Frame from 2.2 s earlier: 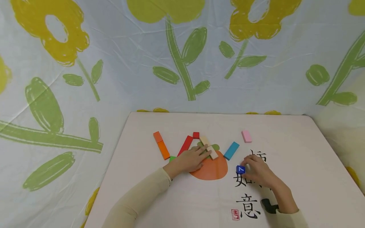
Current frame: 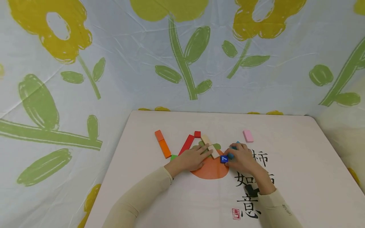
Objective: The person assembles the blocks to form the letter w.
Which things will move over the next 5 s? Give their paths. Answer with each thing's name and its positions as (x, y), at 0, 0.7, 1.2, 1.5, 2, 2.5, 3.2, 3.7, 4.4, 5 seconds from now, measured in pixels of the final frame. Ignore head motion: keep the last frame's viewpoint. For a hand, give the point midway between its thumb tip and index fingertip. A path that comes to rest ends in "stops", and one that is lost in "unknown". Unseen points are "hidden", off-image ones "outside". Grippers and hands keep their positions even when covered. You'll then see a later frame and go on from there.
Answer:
right hand: (226, 161) (226, 161) (225, 161) (225, 161) (225, 161) (232, 155) (241, 150) (240, 152) (239, 150) (237, 150)

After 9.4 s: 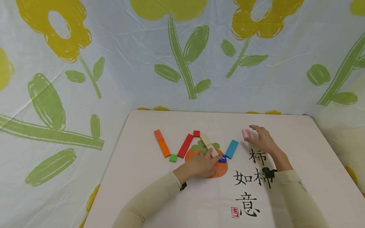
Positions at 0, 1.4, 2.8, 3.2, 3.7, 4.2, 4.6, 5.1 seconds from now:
pink block: hidden (247, 134) (243, 136) (240, 136) (239, 136) stops
left hand: (221, 164) (215, 158) stops

